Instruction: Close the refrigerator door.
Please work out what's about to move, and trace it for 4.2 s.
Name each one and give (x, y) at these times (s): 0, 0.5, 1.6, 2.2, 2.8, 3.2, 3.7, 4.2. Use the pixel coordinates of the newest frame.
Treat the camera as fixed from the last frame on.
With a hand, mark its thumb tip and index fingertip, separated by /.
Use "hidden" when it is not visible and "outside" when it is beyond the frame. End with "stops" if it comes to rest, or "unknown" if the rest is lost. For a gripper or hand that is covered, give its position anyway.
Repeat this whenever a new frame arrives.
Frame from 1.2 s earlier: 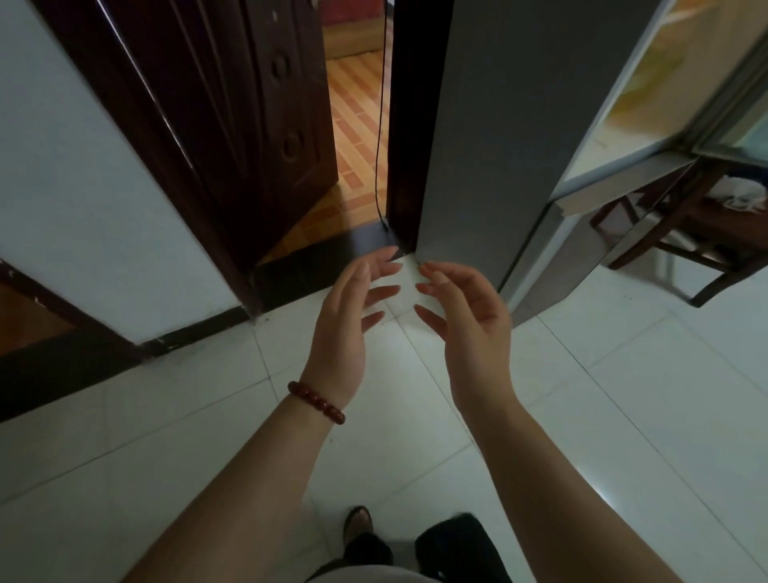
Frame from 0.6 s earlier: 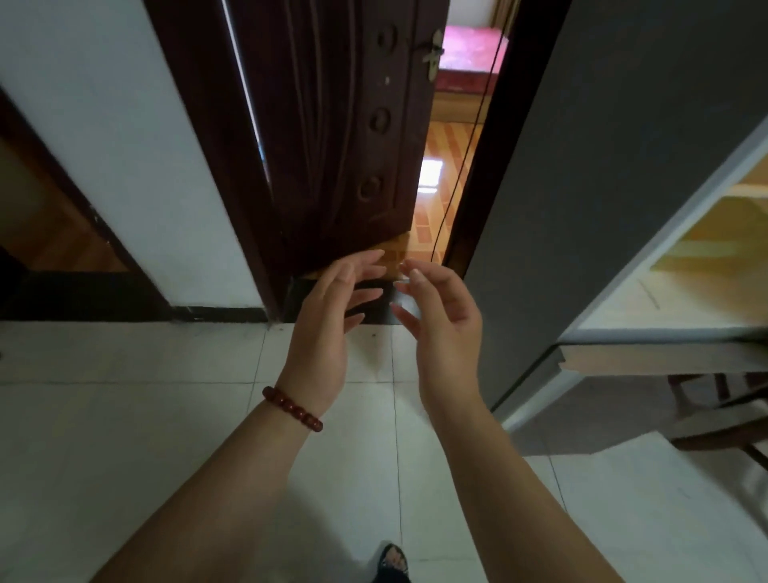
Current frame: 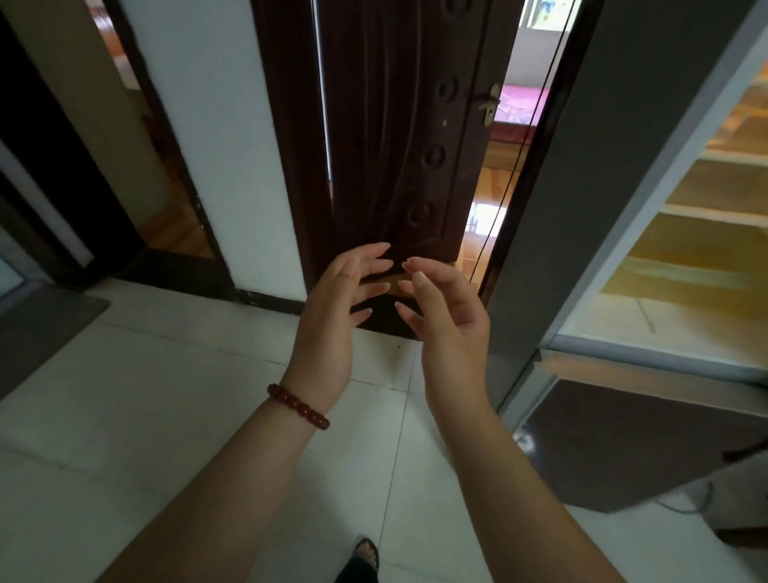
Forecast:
left hand: (357, 253)/(395, 241) (659, 486)/(723, 466) unknown
right hand: (415, 279)/(407, 263) (736, 498)/(731, 476) unknown

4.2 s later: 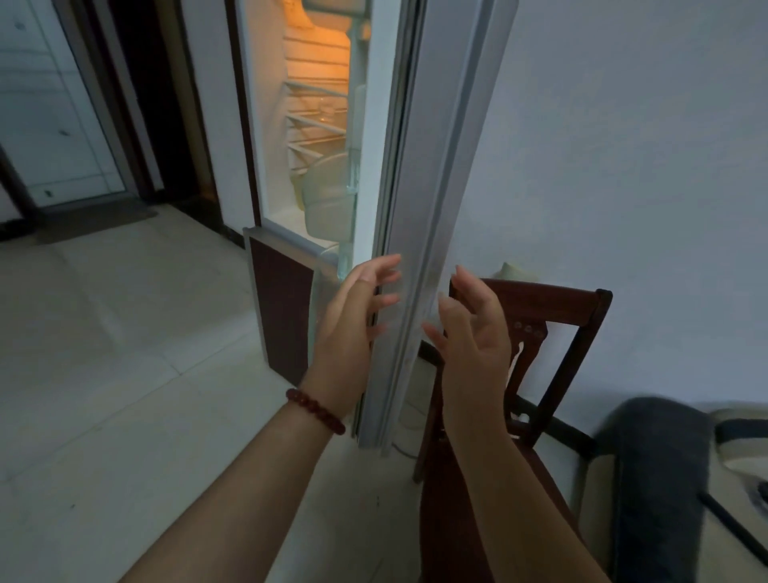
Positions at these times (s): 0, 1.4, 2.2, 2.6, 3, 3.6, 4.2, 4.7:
dark red upper refrigerator door: (414, 192) (181, 133) (148, 95) (177, 88) (209, 87) (253, 83) (274, 88) (278, 94)
left hand: (377, 268)/(408, 255) (81, 208)/(141, 194) (40, 147)/(79, 141) (76, 115)/(108, 112) (119, 98)/(145, 98) (185, 87)/(197, 83) (206, 79)/(220, 80) (209, 90)/(222, 88)
right hand: (440, 298)/(451, 266) (207, 257)/(219, 233) (128, 169)/(128, 147) (147, 141)/(151, 125) (173, 125)/(180, 111) (214, 107)/(226, 96) (232, 110)/(244, 99) (238, 116)/(244, 105)

